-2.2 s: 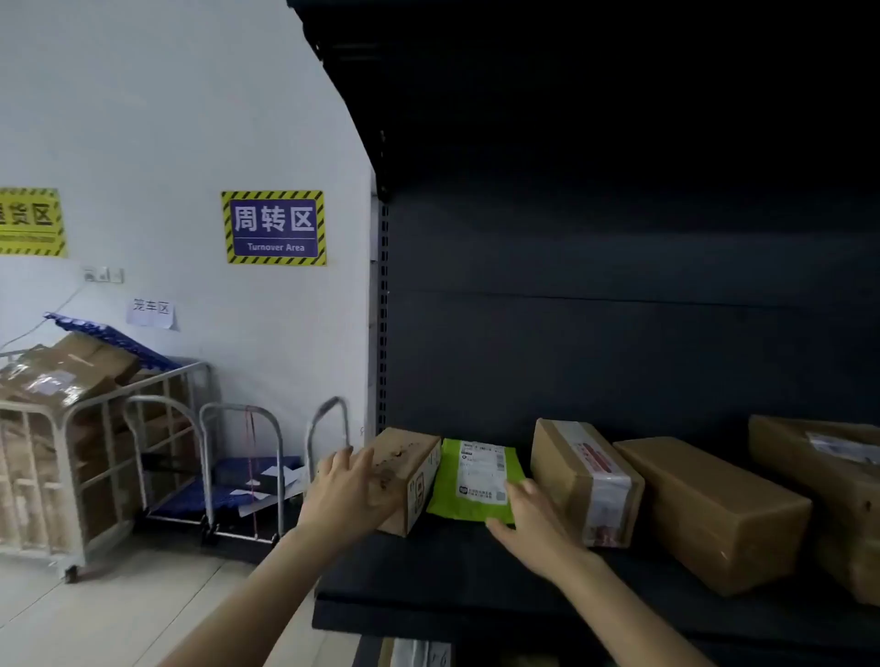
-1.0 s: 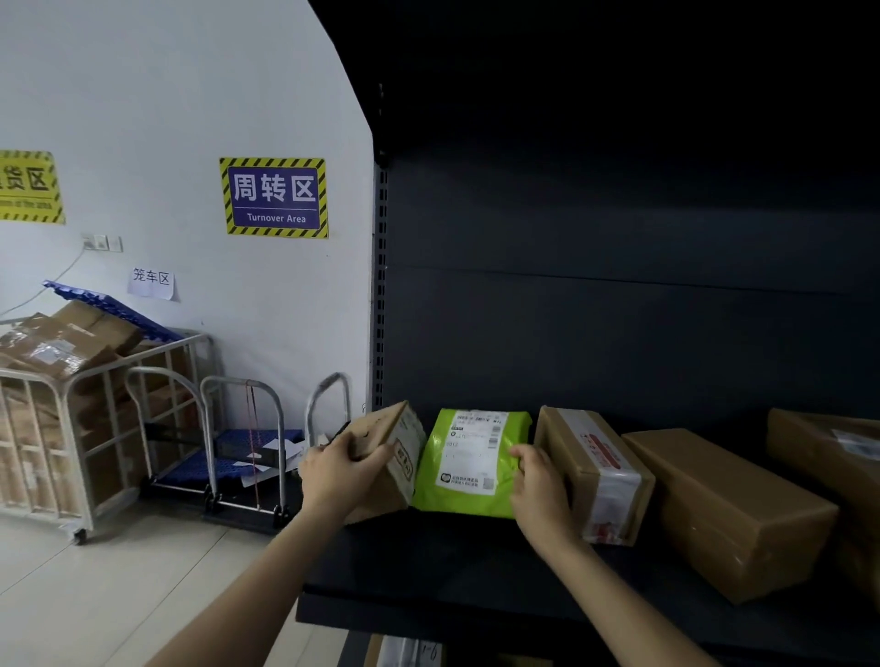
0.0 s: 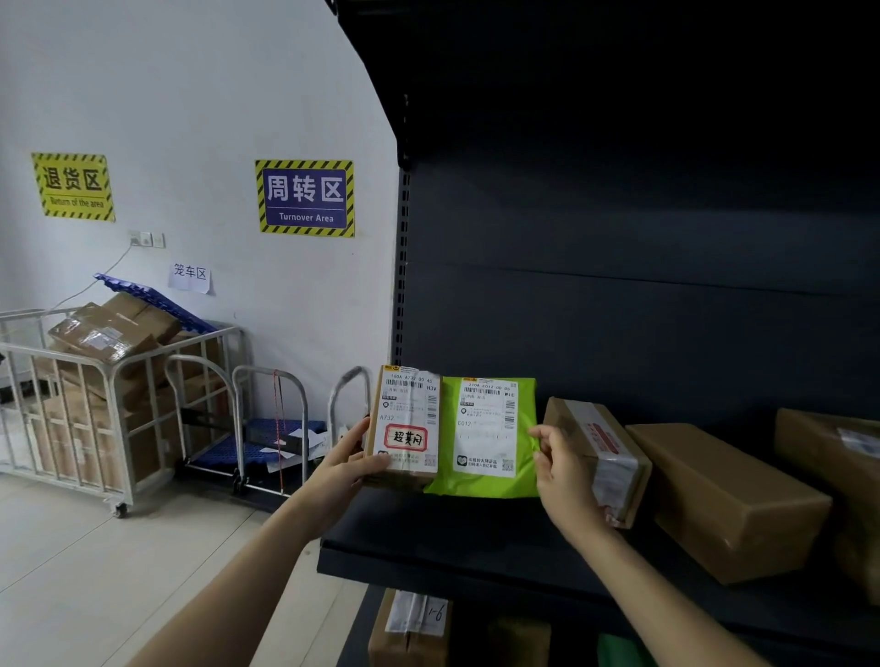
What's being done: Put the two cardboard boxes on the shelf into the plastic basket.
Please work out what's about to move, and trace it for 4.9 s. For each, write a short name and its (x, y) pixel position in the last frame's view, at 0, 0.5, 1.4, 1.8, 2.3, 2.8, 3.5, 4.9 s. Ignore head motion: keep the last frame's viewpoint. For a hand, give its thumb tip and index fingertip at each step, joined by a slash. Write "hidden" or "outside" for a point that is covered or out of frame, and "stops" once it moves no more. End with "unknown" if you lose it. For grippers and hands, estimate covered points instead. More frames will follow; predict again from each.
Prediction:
small cardboard box with red-bordered sticker: (404, 426) (401, 423) (467, 414) (482, 432) (487, 432) (499, 453) (525, 419) (82, 599)
lime green mailer bag: (485, 437) (474, 474) (472, 484) stops
cardboard box with blue-bordered sticker: (600, 461) (600, 461) (600, 461) (587, 457) (587, 462) (584, 479) (620, 429) (240, 566)
left hand: (391, 466)/(386, 421) (390, 462)/(374, 416) (450, 447)/(438, 406) (476, 465)/(454, 424) (478, 461)/(458, 428) (496, 466)/(476, 443) (508, 468)/(511, 424) outside/(24, 637)
right hand: (534, 451)/(524, 432) (529, 480)/(510, 457) (567, 461)/(583, 421) (558, 447)/(611, 434) (527, 497)/(551, 441) (611, 464)/(604, 471) (630, 484)/(654, 446) (316, 585)/(332, 522)

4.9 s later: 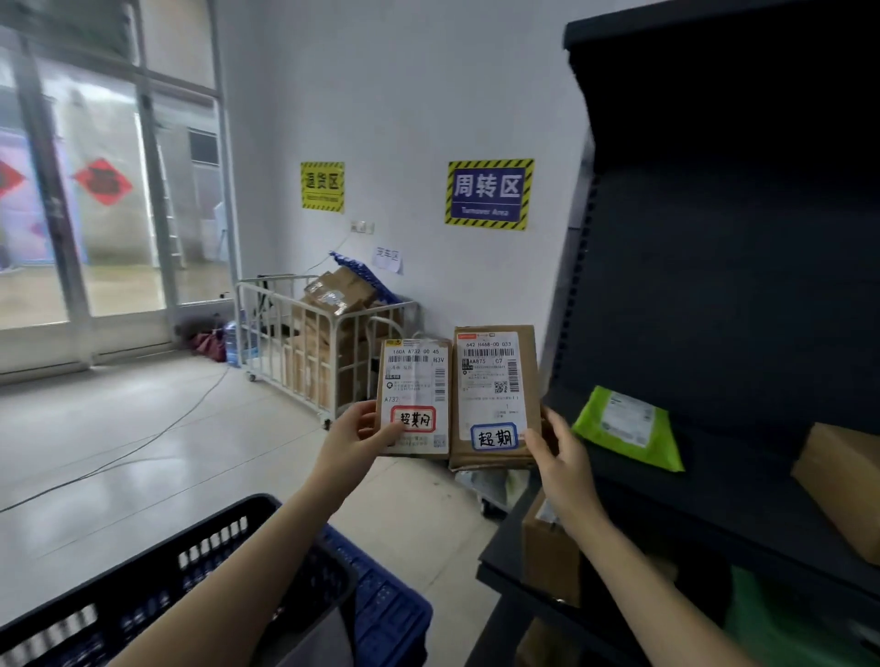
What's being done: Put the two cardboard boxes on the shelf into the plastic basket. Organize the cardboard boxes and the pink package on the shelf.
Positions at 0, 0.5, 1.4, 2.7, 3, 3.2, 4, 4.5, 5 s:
small cardboard box with red-bordered sticker: (414, 397) (137, 460) (33, 657) outside outside outside outside hidden hidden
cardboard box with blue-bordered sticker: (494, 396) (230, 435) (127, 590) outside outside outside outside hidden hidden
left hand: (402, 423)/(396, 403) (103, 500)/(95, 472) outside outside outside outside (240, 595)/(241, 545) (486, 570)/(483, 525) outside/(844, 593)
right hand: (523, 429)/(531, 403) (281, 461)/(293, 431) (178, 590)/(183, 568) outside outside/(190, 648) (171, 654)/(188, 619) (318, 575)/(338, 536) (570, 584)/(589, 542) outside

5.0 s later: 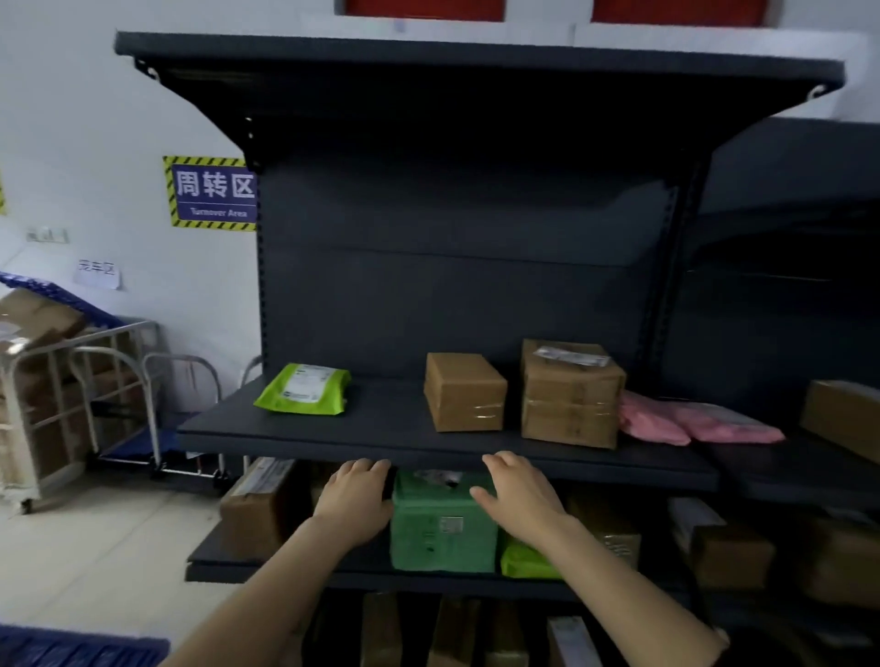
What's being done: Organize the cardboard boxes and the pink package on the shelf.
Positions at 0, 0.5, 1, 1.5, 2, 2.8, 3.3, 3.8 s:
medium oblong cardboard box: (463, 391) (463, 391) (463, 391) (456, 384) (425, 379) (406, 364) (402, 375) (389, 373)
left hand: (390, 496)/(386, 453) (476, 468)/(465, 431) (436, 413)/(426, 382) (444, 386)/(440, 364) (393, 402)/(399, 397) (383, 404)/(383, 375) (386, 411)/(367, 382) (448, 411)/(437, 384)
right hand: (470, 482)/(483, 446) (574, 480)/(583, 451) (493, 420)/(505, 399) (477, 379)/(492, 365) (409, 366)/(405, 345) (426, 401)/(433, 371) (422, 413)/(432, 386) (480, 416)/(490, 386)

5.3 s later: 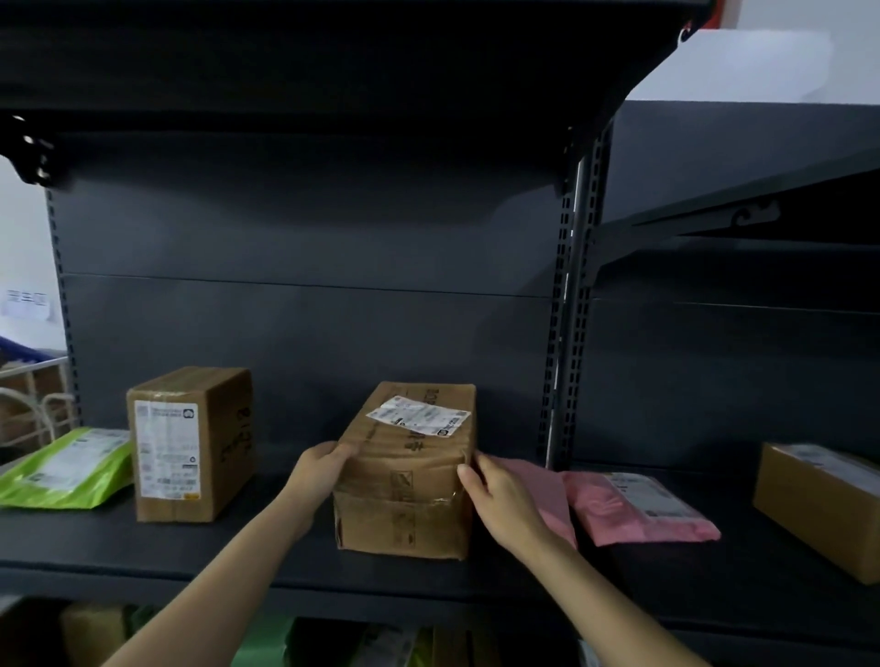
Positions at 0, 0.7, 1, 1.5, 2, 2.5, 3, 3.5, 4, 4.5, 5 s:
large taped cardboard box: (408, 468) (356, 478) stops
pink package with red-bordered sticker: (542, 498) (542, 498) (542, 498) (528, 499) (542, 479) (512, 500) (536, 485) (537, 474) (528, 473) (624, 496) (792, 551)
flat pink package with white label: (639, 506) (639, 506) (639, 506) (626, 507) (634, 514) (626, 536) (635, 522) (646, 508) (637, 528) (689, 544) (689, 544)
left hand: (356, 442)/(363, 452) (304, 435)/(290, 425) (409, 442)/(401, 410) (546, 552)/(552, 494) (529, 476)/(534, 470) (489, 500)/(460, 497) (509, 512)/(498, 479) (510, 499)/(502, 468) (502, 495)/(491, 464) (598, 513)/(583, 482) (776, 580)/(741, 540)
right hand: (458, 464)/(455, 450) (410, 482)/(419, 442) (527, 506)/(532, 478) (650, 537)/(636, 489) (669, 531)/(641, 502) (688, 513)/(703, 518) (692, 527)/(693, 523) (704, 520)/(710, 507) (681, 537)/(698, 508) (772, 595)/(804, 548) outside

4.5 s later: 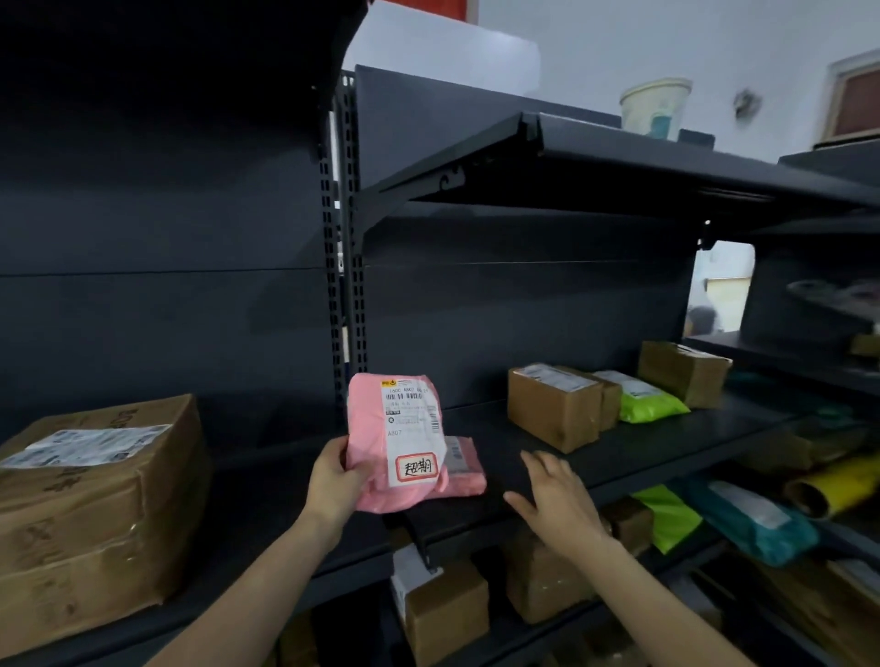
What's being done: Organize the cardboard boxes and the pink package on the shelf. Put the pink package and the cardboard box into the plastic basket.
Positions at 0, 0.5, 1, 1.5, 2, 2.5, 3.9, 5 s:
pink package with red-bordered sticker: (396, 441) (531, 445) (521, 421) (519, 406) (507, 410) (516, 387) (621, 373) outside
small flat cardboard box with red-bordered sticker: (606, 399) (606, 399) (606, 399) (606, 399) (606, 399) (596, 385) (673, 353) (527, 609)
left hand: (373, 464)/(362, 440) (504, 471)/(483, 449) (494, 450)/(473, 436) (490, 433)/(487, 419) (483, 440)/(465, 433) (480, 415)/(485, 404) (585, 408)/(571, 385) outside
right hand: (504, 483)/(522, 441) (643, 460)/(642, 427) (619, 411)/(618, 391) (570, 387)/(557, 379) (580, 398)/(566, 381) (591, 389)/(590, 374) (669, 382)/(666, 355) (531, 627)/(504, 563)

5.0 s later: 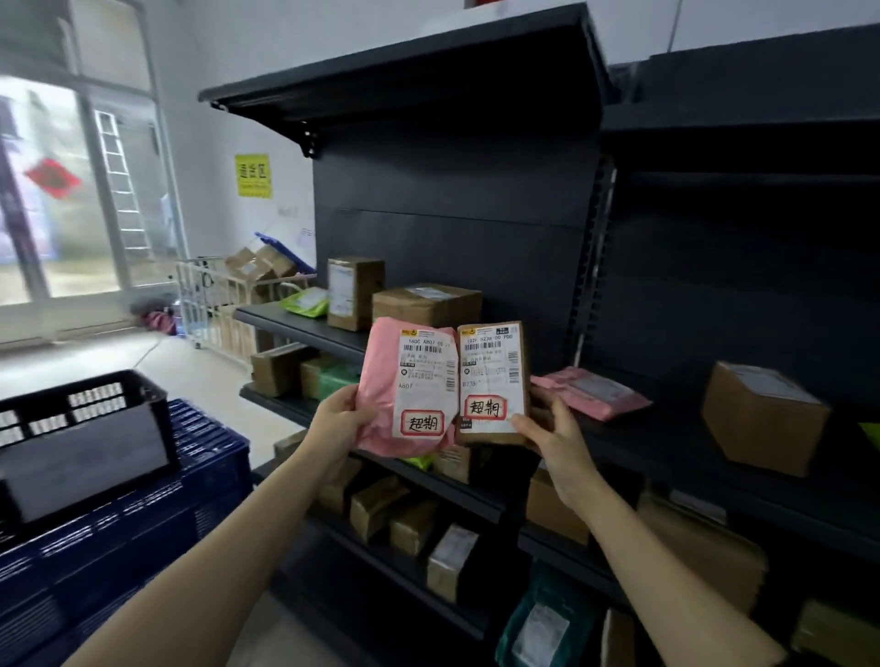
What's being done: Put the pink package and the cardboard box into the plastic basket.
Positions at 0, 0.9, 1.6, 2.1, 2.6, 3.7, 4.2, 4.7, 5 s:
pink package with red-bordered sticker: (408, 388) (157, 374) (77, 360) outside (1, 373) (86, 442) (90, 449) (89, 447) (83, 431)
small flat cardboard box with red-bordered sticker: (492, 382) (233, 352) (144, 337) (67, 334) (57, 355) (127, 437) (126, 438) (127, 435) (119, 419)
left hand: (374, 419)/(380, 396) (133, 397)/(133, 382) (55, 380)/(52, 372) outside outside (64, 452)/(67, 454) (90, 460)/(70, 452) (87, 459)/(72, 448) (72, 441)/(62, 433)
right hand: (508, 414)/(520, 388) (248, 368)/(259, 350) (159, 346)/(167, 336) (79, 339)/(91, 331) (72, 358)/(77, 351) (136, 435)/(146, 433) (141, 436)/(134, 438) (138, 435)/(139, 431) (123, 425)/(129, 419)

